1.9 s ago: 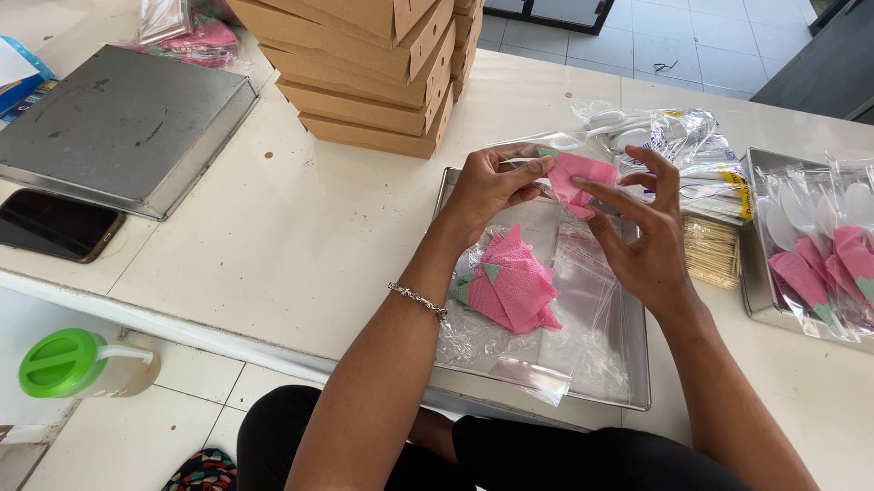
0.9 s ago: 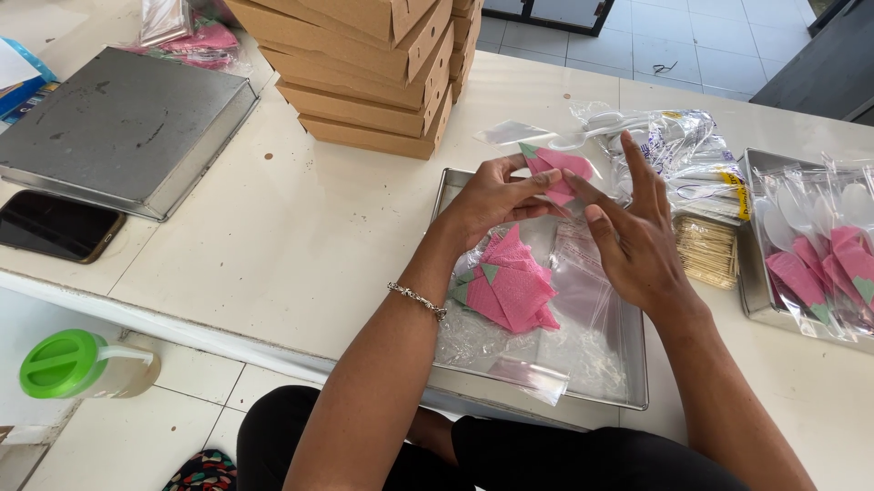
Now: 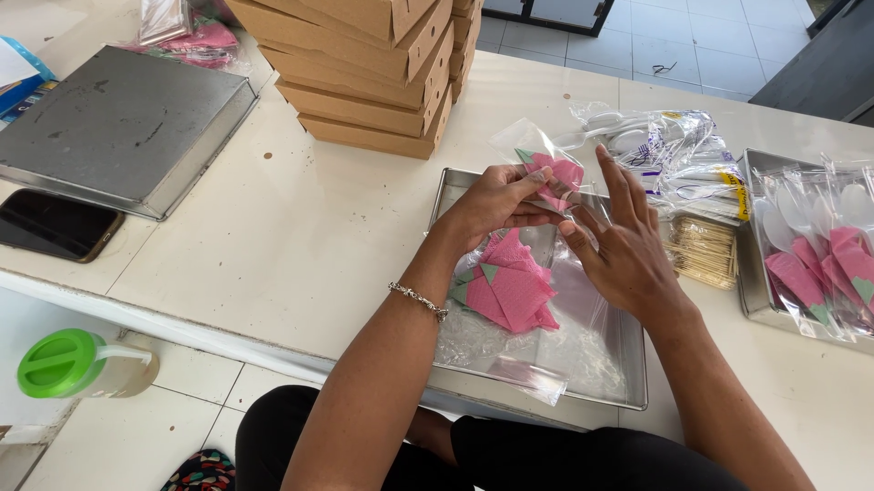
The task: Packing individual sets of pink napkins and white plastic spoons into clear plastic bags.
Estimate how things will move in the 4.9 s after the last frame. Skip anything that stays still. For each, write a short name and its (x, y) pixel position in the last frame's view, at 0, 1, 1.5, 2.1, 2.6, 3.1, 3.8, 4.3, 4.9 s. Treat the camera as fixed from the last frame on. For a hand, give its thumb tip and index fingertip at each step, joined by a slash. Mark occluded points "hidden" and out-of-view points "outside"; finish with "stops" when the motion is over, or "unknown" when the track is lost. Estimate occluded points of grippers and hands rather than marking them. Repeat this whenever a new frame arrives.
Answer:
pink folded napkin: (553, 176) (526, 148) (513, 142) (516, 140) (505, 134) (502, 131) (501, 129) (528, 141) (517, 136)
clear plastic bag: (546, 166) (549, 157) (537, 154) (542, 152) (532, 152) (535, 148) (534, 148) (556, 156) (549, 150)
white plastic spoon: hidden hidden hidden (652, 95) (689, 171) (612, 177) (591, 175) (566, 173) (543, 147)
left hand: (553, 168)/(553, 185) (532, 148)/(533, 161) (513, 147)/(524, 144) (514, 147)/(526, 142) (505, 136)/(523, 145) (507, 133)/(527, 148) (505, 128)/(528, 140) (532, 142)/(540, 155) (519, 136)/(533, 153)
right hand: (561, 227)/(565, 216) (599, 221)/(569, 204) (589, 140)/(575, 115) (624, 115)/(666, 35) (703, 152)/(716, 159) (640, 175)/(658, 174) (630, 187)/(636, 182) (610, 184)/(622, 188) (619, 180)/(603, 171)

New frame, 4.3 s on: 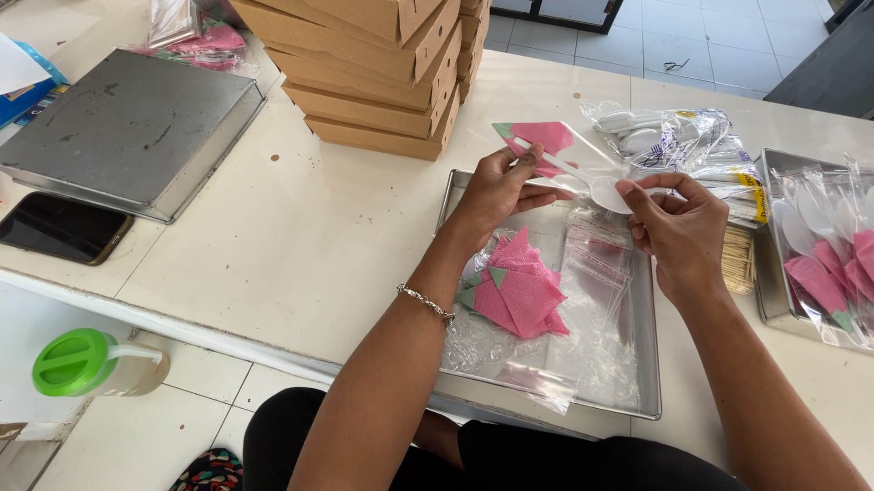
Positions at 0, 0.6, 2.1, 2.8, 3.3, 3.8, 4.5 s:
pink folded napkin: (538, 142) (526, 137) (582, 163) (568, 149) (568, 149) (572, 152) (577, 160)
clear plastic bag: (567, 157) (560, 151) (597, 165) (601, 147) (603, 147) (605, 152) (611, 162)
white plastic spoon: (576, 175) (553, 148) (597, 174) (591, 155) (593, 156) (594, 159) (603, 169)
wooden toothpick: hidden hidden hidden hidden hidden (682, 192) (686, 164)
left hand: (542, 143)/(549, 155) (529, 137)/(543, 154) (563, 163)/(566, 173) (558, 161)/(551, 156) (558, 162)/(554, 157) (559, 167)/(555, 162) (564, 173)/(561, 161)
right hand: (622, 185)/(635, 189) (632, 181)/(615, 172) (625, 197)/(642, 179) (676, 231)/(673, 222) (669, 238)/(662, 240) (688, 189)/(695, 189) (715, 156)/(714, 162)

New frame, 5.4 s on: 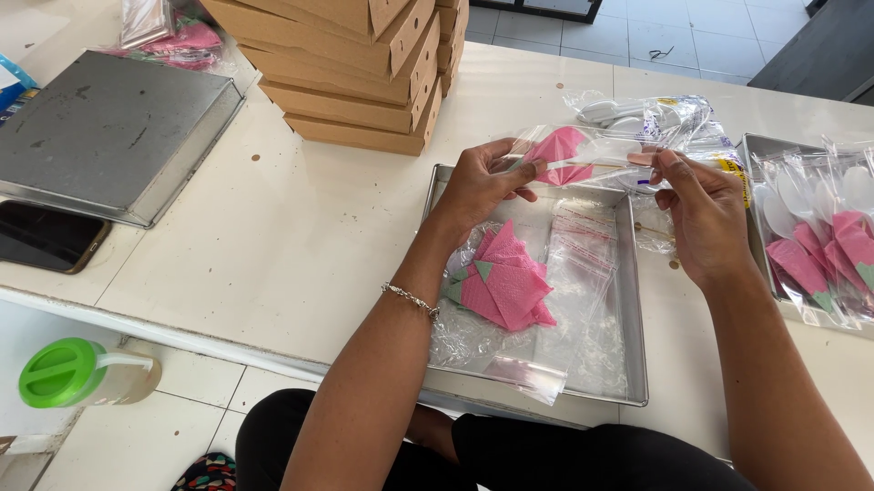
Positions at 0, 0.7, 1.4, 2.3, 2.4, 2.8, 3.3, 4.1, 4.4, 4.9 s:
pink folded napkin: (557, 154) (575, 169) (586, 200) outside outside outside outside outside hidden hidden
clear plastic bag: (590, 155) (608, 158) (622, 187) outside outside outside outside outside hidden hidden
white plastic spoon: (584, 158) (597, 172) (610, 199) outside outside outside outside hidden hidden hidden
left hand: (542, 163)/(520, 141) (558, 196)/(560, 172) (562, 203)/(565, 194) (565, 180)/(574, 172) (563, 179)/(572, 171) (541, 168)/(553, 161) (531, 167)/(545, 166) (529, 169)/(544, 166) (526, 170)/(540, 171) (522, 172)/(537, 173)
right hand: (666, 155)/(653, 180) (693, 143)/(685, 120) (744, 139)/(680, 138) outside unknown

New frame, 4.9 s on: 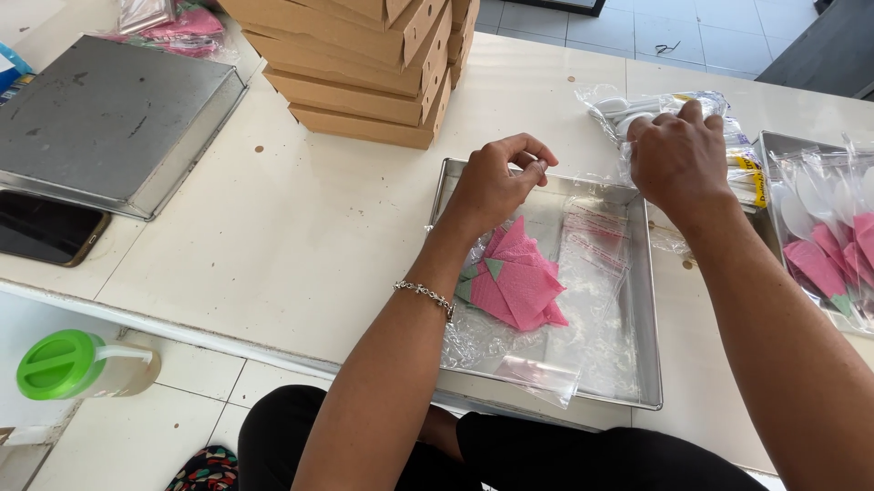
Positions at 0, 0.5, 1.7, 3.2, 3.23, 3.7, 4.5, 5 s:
clear plastic bag: hidden hidden (592, 186) (529, 129) (529, 129) (532, 125) (576, 116) (589, 169)
pink folded napkin: (522, 289) (522, 289) (522, 289) (546, 251) (548, 247) (556, 239) (684, 148) (698, 140)
left hand: (537, 167)/(553, 168) (537, 167)/(552, 171) (584, 170)/(578, 189) (555, 133)/(538, 131) (555, 133)/(538, 131) (549, 133)/(542, 129) (568, 141)/(566, 150) (583, 186)/(566, 190)
right hand: (639, 144)/(641, 142) (627, 147)/(626, 126) (591, 187)/(592, 168) (525, 264)/(519, 248) (529, 262)/(522, 247) (538, 240)/(541, 225) (663, 146)/(679, 109) (676, 135)/(715, 101)

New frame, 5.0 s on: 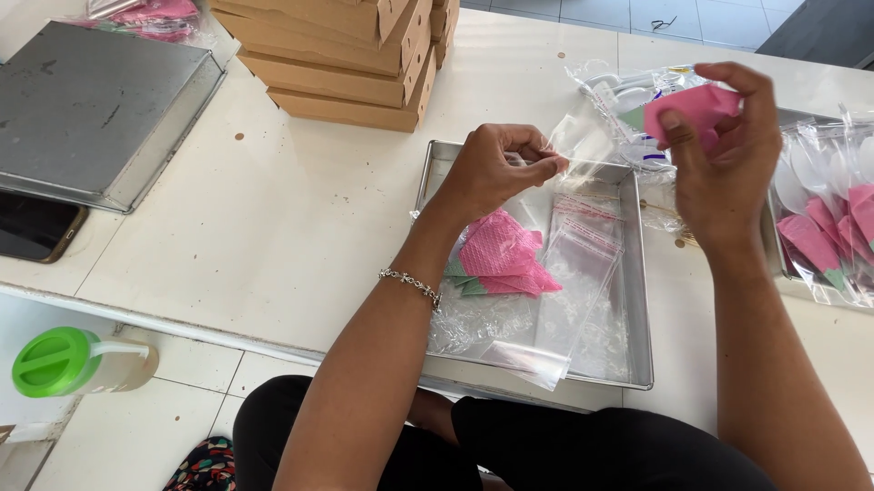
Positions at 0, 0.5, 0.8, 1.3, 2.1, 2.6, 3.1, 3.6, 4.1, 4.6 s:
clear plastic bag: (574, 147) (574, 163) (571, 167) (559, 178) (559, 185) (578, 159) (579, 98) (527, 83) (533, 109) (507, 107)
pink folded napkin: (686, 115) (662, 130) (624, 148) (615, 152) (590, 159) (616, 139) (634, 112) (578, 130) (560, 128) (545, 118)
left hand: (568, 165)/(551, 170) (574, 177)/(561, 178) (573, 179)/(557, 186) (576, 190)/(565, 185) (572, 186)/(566, 176) (559, 147)/(560, 135) (554, 123)/(567, 135) (542, 113)/(536, 105) (538, 104)/(543, 122) (519, 94)/(523, 113)
right hand: (663, 109)/(702, 72) (636, 142)/(667, 104) (632, 144)/(626, 128) (617, 148)/(620, 151) (608, 161)/(597, 144) (620, 150)/(614, 140) (634, 132)/(637, 120) (618, 152)/(577, 138) (612, 155)/(568, 123) (590, 148)/(583, 139)

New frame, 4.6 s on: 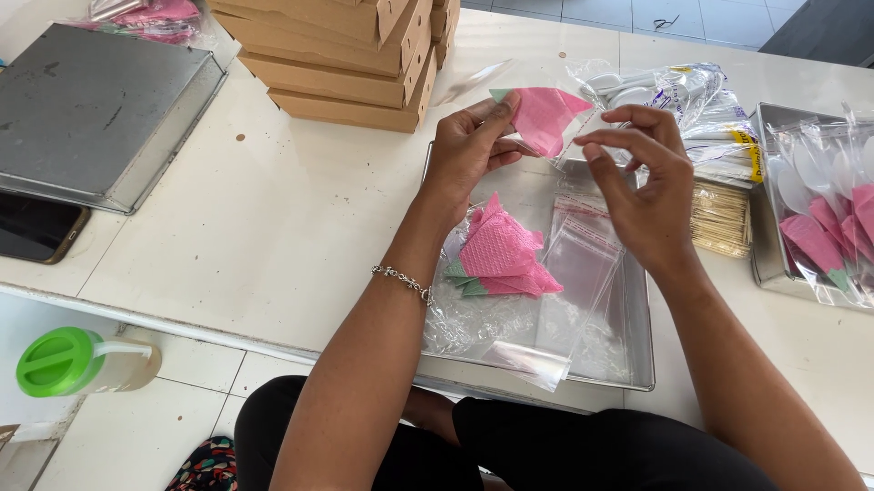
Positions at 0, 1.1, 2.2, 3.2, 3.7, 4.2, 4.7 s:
clear plastic bag: (505, 106) (521, 120) (527, 105) (535, 127) (518, 113) (543, 111) (536, 112)
pink folded napkin: (544, 117) (541, 122) (521, 112) (518, 111) (480, 83) (498, 89) (500, 103)
left hand: (518, 93)/(522, 112) (533, 117)/(520, 116) (551, 139)/(545, 128) (525, 114)/(538, 130) (488, 86)/(506, 95) (512, 99)/(509, 112) (512, 114)/(521, 105)
right hand: (589, 146)/(581, 137) (582, 152)/(572, 145) (574, 168)/(549, 144) (549, 193)/(539, 145) (581, 167)/(572, 138) (530, 213)/(525, 211) (651, 145)/(655, 108)

